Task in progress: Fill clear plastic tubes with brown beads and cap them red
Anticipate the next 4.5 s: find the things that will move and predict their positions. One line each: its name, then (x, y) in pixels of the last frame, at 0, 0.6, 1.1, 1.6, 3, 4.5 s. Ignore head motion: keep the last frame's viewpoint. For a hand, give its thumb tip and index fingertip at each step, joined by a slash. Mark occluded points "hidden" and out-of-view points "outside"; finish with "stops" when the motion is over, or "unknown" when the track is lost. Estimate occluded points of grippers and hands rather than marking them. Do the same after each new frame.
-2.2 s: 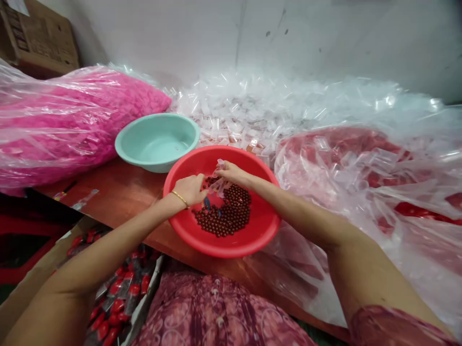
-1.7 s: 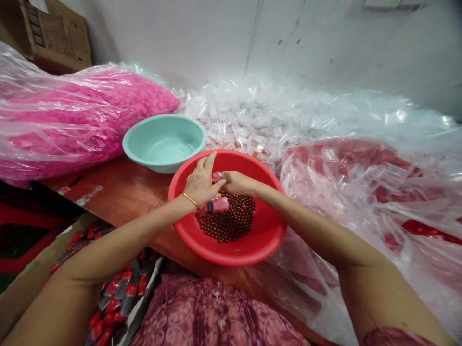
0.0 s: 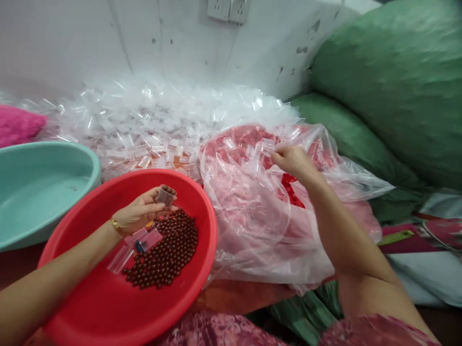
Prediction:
clear plastic tube: (165, 197) (158, 197) (150, 208) (132, 198) (150, 219) (168, 232)
red plastic cap: hidden hidden hidden (256, 188) (165, 197) (172, 228)
left hand: (168, 206)/(169, 195) (162, 207)/(166, 194) (156, 213)/(159, 208) (144, 205)/(145, 196) (158, 226)/(160, 220) (167, 247)/(166, 246)

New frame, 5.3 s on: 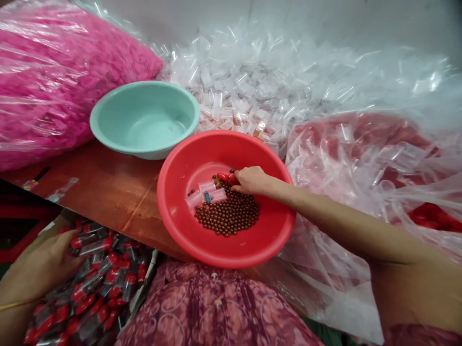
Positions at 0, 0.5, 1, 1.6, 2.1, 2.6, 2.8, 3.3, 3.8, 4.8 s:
clear plastic tube: hidden hidden (245, 203) (248, 184) (236, 183) (237, 178) (235, 175) (236, 183) (236, 183) (243, 205)
red plastic cap: (227, 178) (245, 149) (260, 145) (281, 143) (273, 159) (250, 168) (250, 167) (248, 173) (245, 179) (253, 207)
right hand: (233, 186)/(237, 180) (251, 164)/(251, 166) (254, 161)/(254, 168) (270, 155)/(263, 155) (280, 151)/(264, 163) (253, 178)/(248, 167) (257, 178)/(249, 164) (255, 187)/(249, 168) (251, 193)/(242, 178) (244, 175)/(224, 169)

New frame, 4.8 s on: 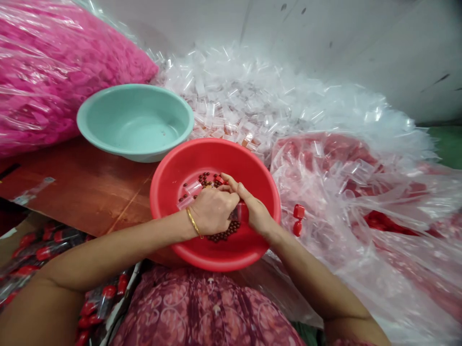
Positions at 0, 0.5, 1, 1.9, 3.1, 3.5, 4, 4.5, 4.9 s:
clear plastic tube: (234, 210) (93, 215) (204, 211) (158, 211) hidden hidden hidden hidden hidden
clear plastic tube: hidden hidden hidden hidden hidden hidden hidden (196, 194) (232, 212)
red plastic cap: (243, 211) (99, 205) (214, 204) (165, 203) hidden hidden hidden hidden hidden
red plastic cap: (299, 211) (299, 211) (299, 211) (299, 211) (241, 174) (248, 177) (245, 175) stops
left hand: (228, 209)/(232, 204) (116, 213)/(103, 218) (203, 211)/(203, 207) (169, 209)/(156, 207) (92, 270)/(84, 266) (183, 203)/(185, 205) (189, 211)/(195, 208) (201, 194)/(197, 195) (229, 215)/(228, 213)
right hand: (237, 181)/(217, 175) (221, 179)/(217, 178) (210, 169)/(190, 162) (211, 168)/(200, 173) (241, 181)/(237, 178) (247, 187)/(244, 185) stops

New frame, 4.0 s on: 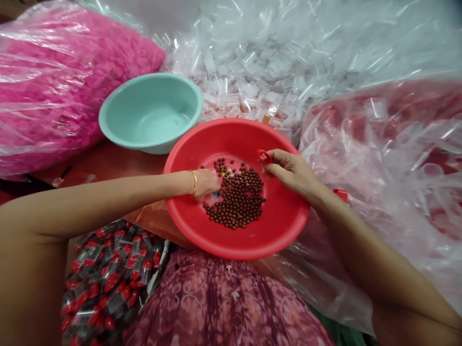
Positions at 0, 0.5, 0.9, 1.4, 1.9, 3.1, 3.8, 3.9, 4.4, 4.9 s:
clear plastic tube: hidden (211, 181) (251, 199) (268, 180) (253, 167) (240, 164) (246, 172) (252, 187) (248, 193) (176, 185)
red plastic cap: (263, 157) (267, 156) (269, 155) (295, 142) (277, 145) (248, 152) (255, 166) (264, 185) (254, 192) (173, 178)
left hand: (206, 198)/(212, 195) (215, 181)/(213, 183) (248, 201)/(247, 200) (263, 189)/(264, 181) (256, 176)/(255, 170) (248, 175)/(243, 170) (247, 188)/(243, 183) (251, 197)/(246, 191) (249, 200)/(247, 195) (189, 190)/(183, 189)
right hand: (265, 169)/(261, 166) (266, 169)/(262, 168) (268, 168)/(262, 168) (283, 153)/(277, 149) (268, 160)/(262, 154) (261, 166)/(248, 143) (268, 163)/(250, 159) (286, 136)/(252, 141) (253, 139)/(231, 141) (239, 129)/(209, 155)

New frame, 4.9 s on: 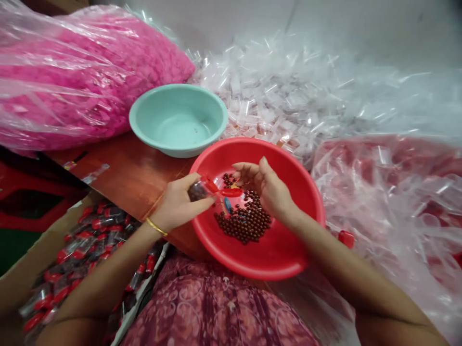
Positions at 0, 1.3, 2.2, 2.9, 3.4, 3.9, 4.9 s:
clear plastic tube: (198, 190) (249, 203) hidden hidden hidden hidden hidden
clear plastic tube: hidden hidden (221, 185) (231, 184) (238, 184) (234, 174) (282, 194)
red plastic cap: (211, 185) (259, 195) hidden hidden hidden hidden hidden
red plastic cap: (346, 238) (346, 238) (346, 238) (344, 240) (347, 240) (347, 239) (400, 241)
left hand: (211, 198)/(203, 195) (257, 214)/(254, 205) (119, 245)/(122, 250) (224, 188)/(224, 190) (243, 187)/(234, 178) (228, 171)/(224, 173) (279, 202)/(284, 201)
right hand: (270, 150)/(232, 167) (276, 155)/(233, 169) (245, 191)/(240, 187) (336, 246)/(344, 245) (343, 246)/(343, 243) (342, 246)/(342, 242) (394, 244)/(393, 243)

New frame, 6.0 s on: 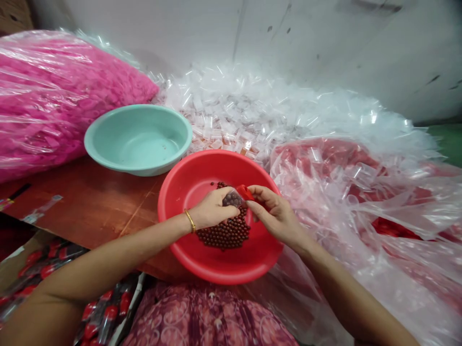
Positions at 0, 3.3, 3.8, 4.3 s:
bunch of clear plastic tubes: hidden (243, 122) (218, 193) (209, 192)
left hand: (237, 211)/(240, 205) (243, 126)/(237, 118) (212, 203)/(217, 191) (198, 191)/(208, 180)
right hand: (247, 202)/(238, 193) (347, 210)/(351, 215) unknown

